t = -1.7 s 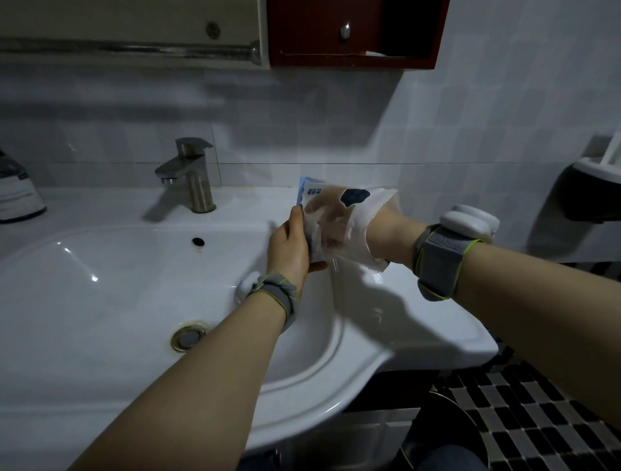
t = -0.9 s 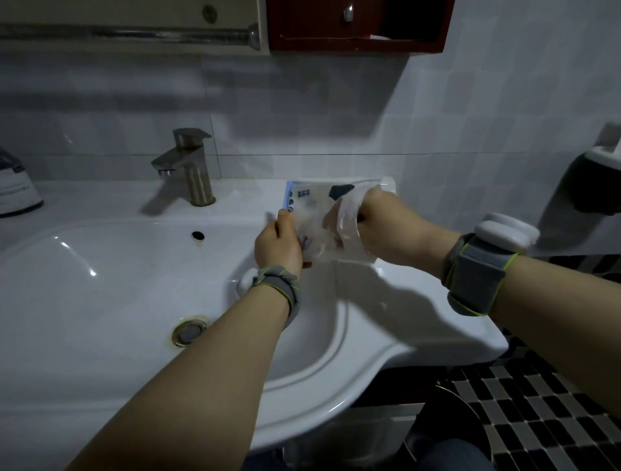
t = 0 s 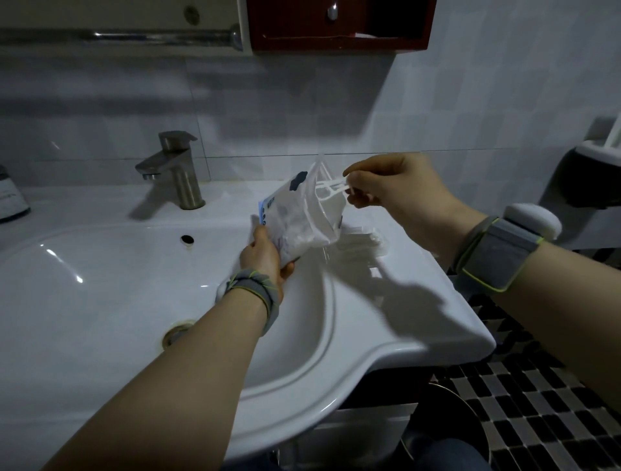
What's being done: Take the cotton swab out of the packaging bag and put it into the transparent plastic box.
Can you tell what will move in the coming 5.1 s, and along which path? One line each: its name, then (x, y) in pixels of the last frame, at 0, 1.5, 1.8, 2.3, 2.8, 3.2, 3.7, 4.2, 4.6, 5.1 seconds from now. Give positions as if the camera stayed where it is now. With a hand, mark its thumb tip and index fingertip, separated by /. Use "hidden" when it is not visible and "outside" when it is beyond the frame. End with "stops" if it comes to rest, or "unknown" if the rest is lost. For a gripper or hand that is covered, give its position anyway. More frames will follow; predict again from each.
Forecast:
translucent packaging bag: (303, 214) (302, 203) (304, 202) (304, 202) (304, 202) (319, 201) (327, 203) stops
small bunch of white swabs: (333, 186) (353, 234) (354, 238) (355, 238) hidden hidden hidden hidden hidden hidden
left hand: (262, 224)/(279, 232) (280, 224)/(297, 233) (282, 224)/(298, 232) (282, 223)/(298, 232) (282, 224)/(297, 232) (300, 222)/(312, 228) (305, 223)/(316, 231) stops
right hand: (354, 178)/(345, 179) (372, 227)/(363, 225) (377, 225)/(365, 219) (379, 230)/(364, 227) (404, 226)/(388, 219) (391, 228)/(383, 221) (402, 229)/(389, 222) (393, 230)/(384, 221) (396, 229)/(387, 220) (382, 220)/(381, 226)

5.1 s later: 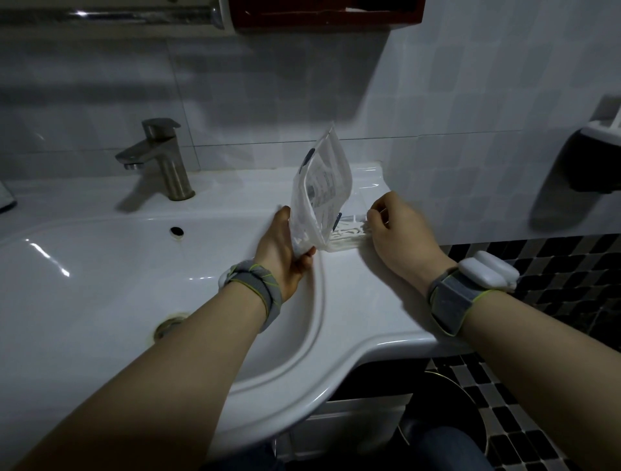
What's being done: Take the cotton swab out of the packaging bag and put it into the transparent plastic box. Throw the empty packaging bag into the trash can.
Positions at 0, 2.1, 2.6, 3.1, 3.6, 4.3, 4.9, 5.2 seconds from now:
translucent packaging bag: (320, 190) (332, 210) (337, 219) (329, 221) (314, 224) (342, 183) (615, 258) (490, 347)
small bunch of white swabs: hidden hidden hidden hidden hidden (548, 164) outside outside
left hand: (298, 212)/(309, 222) (276, 185)/(311, 194) (283, 187)/(321, 199) (264, 178)/(299, 214) (244, 193)/(271, 223) (277, 166)/(299, 203) (591, 289)/(587, 300) (485, 343)/(496, 369)

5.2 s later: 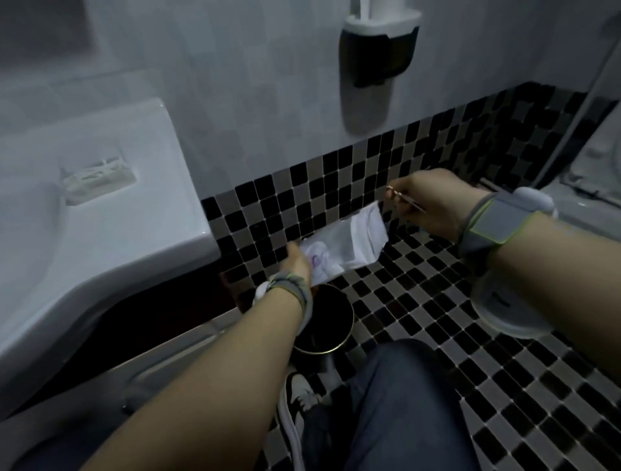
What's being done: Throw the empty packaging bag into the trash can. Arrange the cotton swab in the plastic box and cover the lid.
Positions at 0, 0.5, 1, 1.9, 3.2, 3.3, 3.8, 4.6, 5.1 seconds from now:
translucent packaging bag: (344, 245) (313, 327) stops
small bunch of white swabs: (405, 198) (366, 227) (322, 160) hidden (42, 152) (47, 153) (13, 148) (29, 143) (38, 139)
left hand: (294, 242)/(313, 259) (292, 272)/(283, 290) (300, 163)/(328, 178) (26, 123)/(23, 118) (2, 126)/outside (8, 128)/outside outside outside outside/(6, 118)
right hand: (397, 192)/(396, 184) (360, 221)/(354, 218) (314, 157)/(314, 151) outside (38, 116)/(31, 124) (37, 131)/(28, 134) outside/(5, 147) (10, 143)/(15, 147) (25, 151)/(27, 146)

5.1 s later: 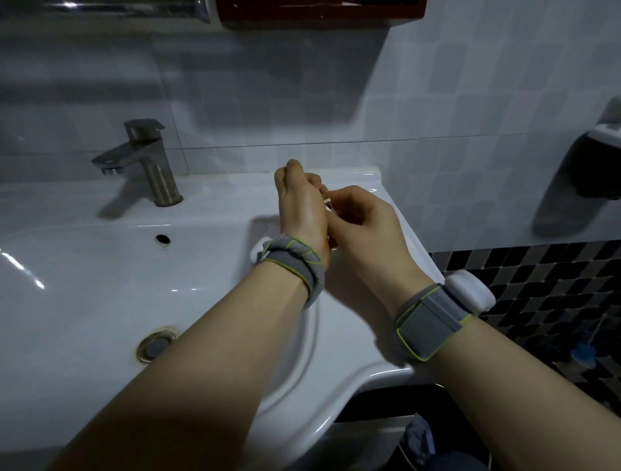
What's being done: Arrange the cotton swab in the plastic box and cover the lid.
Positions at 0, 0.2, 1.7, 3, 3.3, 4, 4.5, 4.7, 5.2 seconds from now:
small bunch of white swabs: (328, 204) (333, 197) (344, 226) hidden hidden hidden hidden hidden hidden
left hand: (296, 168)/(310, 180) (299, 166)/(312, 180) (324, 207)/(323, 217) (306, 214)/(311, 222) (300, 220)/(308, 221) (308, 214)/(312, 225) (309, 212)/(311, 226) (312, 214)/(313, 226) (313, 216)/(319, 225)
right hand: (319, 213)/(320, 209) (325, 204)/(326, 216) (358, 225)/(345, 218) (381, 222)/(370, 218) (382, 222)/(372, 217) (378, 218)/(369, 223) (378, 215)/(367, 220) (374, 220)/(365, 222) (368, 216)/(359, 213)

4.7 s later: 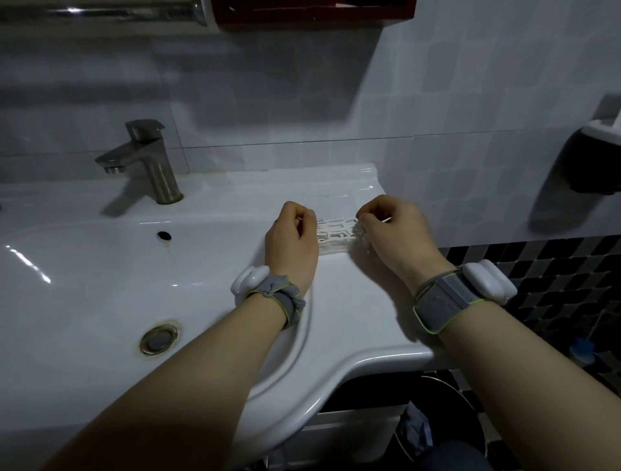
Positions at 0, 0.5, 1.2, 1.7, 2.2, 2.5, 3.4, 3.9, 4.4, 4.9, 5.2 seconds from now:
left hand: (307, 210)/(308, 221) (308, 212)/(314, 220) (316, 215)/(317, 224) (309, 212)/(314, 221) (286, 214)/(296, 219) (299, 208)/(299, 219) (302, 203)/(309, 218) (299, 196)/(312, 215) (317, 221)/(316, 216) (314, 219)/(314, 218) (311, 218)/(313, 218)
right hand: (367, 215)/(358, 218) (361, 211)/(353, 208) (355, 217)/(351, 221) (377, 209)/(365, 212) (372, 215)/(359, 213) (371, 217)/(353, 208) (374, 218)/(356, 208) (369, 186)/(355, 216) (348, 217)/(354, 216) (344, 238)/(345, 203) (349, 236)/(347, 204)

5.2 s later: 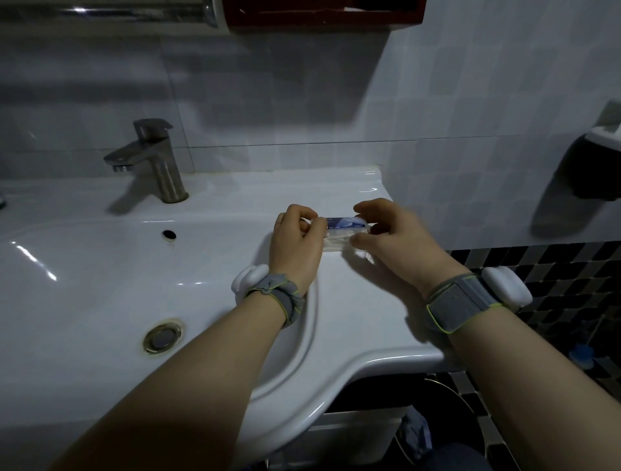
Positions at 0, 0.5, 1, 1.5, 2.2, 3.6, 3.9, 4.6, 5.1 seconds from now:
left hand: (317, 220)/(319, 220) (316, 221)/(318, 218) (318, 222)/(318, 218) (316, 222)/(317, 220) (323, 223)/(330, 215) (334, 247)/(331, 217) (332, 248)/(323, 221) (322, 236)/(303, 217) (316, 235)/(301, 219)

